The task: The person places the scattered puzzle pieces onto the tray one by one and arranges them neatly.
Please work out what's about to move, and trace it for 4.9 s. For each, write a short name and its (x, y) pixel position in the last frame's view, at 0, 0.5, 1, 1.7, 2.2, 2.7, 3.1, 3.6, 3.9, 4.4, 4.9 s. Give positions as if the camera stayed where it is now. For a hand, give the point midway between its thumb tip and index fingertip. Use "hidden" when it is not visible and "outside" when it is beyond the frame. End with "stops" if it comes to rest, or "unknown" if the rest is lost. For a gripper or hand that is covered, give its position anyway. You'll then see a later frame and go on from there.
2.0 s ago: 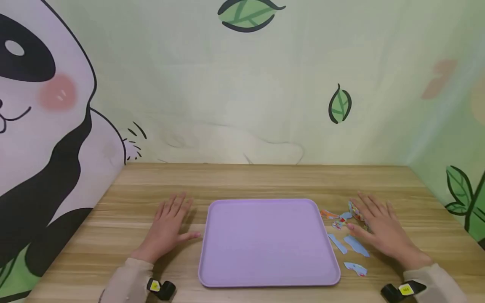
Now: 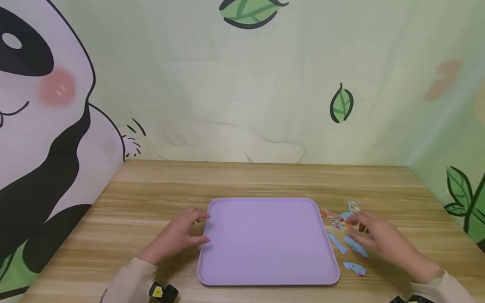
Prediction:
wide light blue puzzle piece: (355, 246) (355, 246) (355, 246) (354, 244) (354, 244) (355, 244) (355, 235) (344, 221) (333, 216) (308, 213) (289, 213)
right hand: (336, 223) (339, 229) (339, 234) (338, 236) (338, 236) (340, 236) (339, 228) (329, 215) (320, 209) (297, 207) (280, 207)

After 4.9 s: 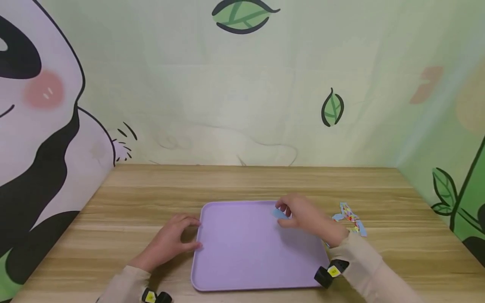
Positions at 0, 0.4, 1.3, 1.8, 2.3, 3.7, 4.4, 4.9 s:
wide light blue puzzle piece: (282, 215) (264, 219) (242, 227) (239, 231) stops
right hand: (273, 210) (258, 214) (238, 221) (236, 225) (236, 224) (271, 204) (288, 206) (300, 212)

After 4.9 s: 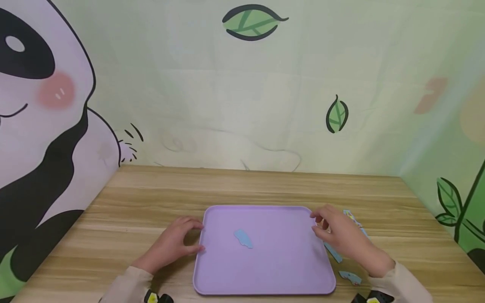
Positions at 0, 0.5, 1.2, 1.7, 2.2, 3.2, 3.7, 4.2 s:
narrow light blue puzzle piece: (333, 252) (333, 252) (333, 252) (331, 249) (332, 250) (331, 247) (328, 236) (319, 227)
right hand: (304, 217) (313, 225) (319, 239) (320, 240) (320, 241) (322, 240) (320, 229) (310, 222)

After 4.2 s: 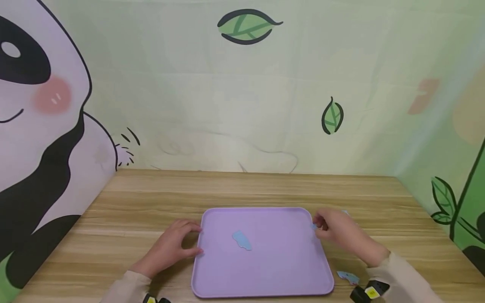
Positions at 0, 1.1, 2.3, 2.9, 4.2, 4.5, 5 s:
narrow light blue puzzle piece: (316, 227) (278, 229) (256, 234) (254, 237) (259, 241) stops
right hand: (307, 222) (275, 223) (252, 228) (251, 230) (260, 223) (267, 221) (278, 220)

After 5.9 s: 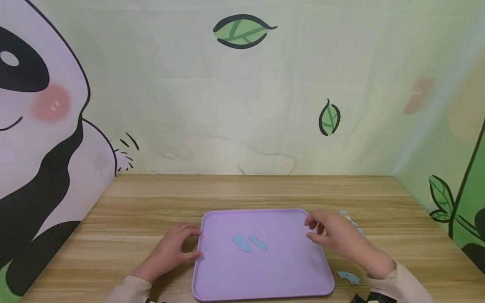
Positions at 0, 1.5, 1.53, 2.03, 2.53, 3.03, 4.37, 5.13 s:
blue puzzle piece with red mark: (351, 278) (351, 278) (351, 278) (350, 275) (350, 275) (351, 276) (353, 263) (329, 246)
right hand: (299, 225) (328, 257) (329, 257) (337, 269) (339, 268) (340, 269) (340, 257) (320, 240)

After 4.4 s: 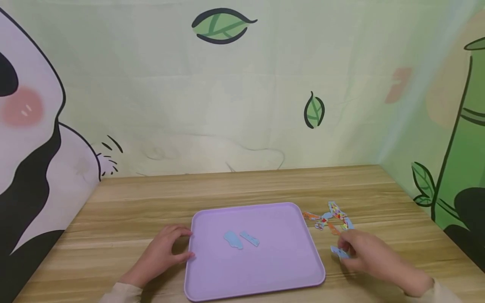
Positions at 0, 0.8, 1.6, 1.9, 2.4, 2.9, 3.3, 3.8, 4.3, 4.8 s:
blue puzzle piece with red mark: (341, 252) (318, 238) (292, 235) (283, 236) (273, 238) (267, 239) stops
right hand: (330, 248) (310, 232) (285, 229) (277, 230) (268, 232) (264, 233) (262, 234) (262, 234) (265, 228) (273, 222)

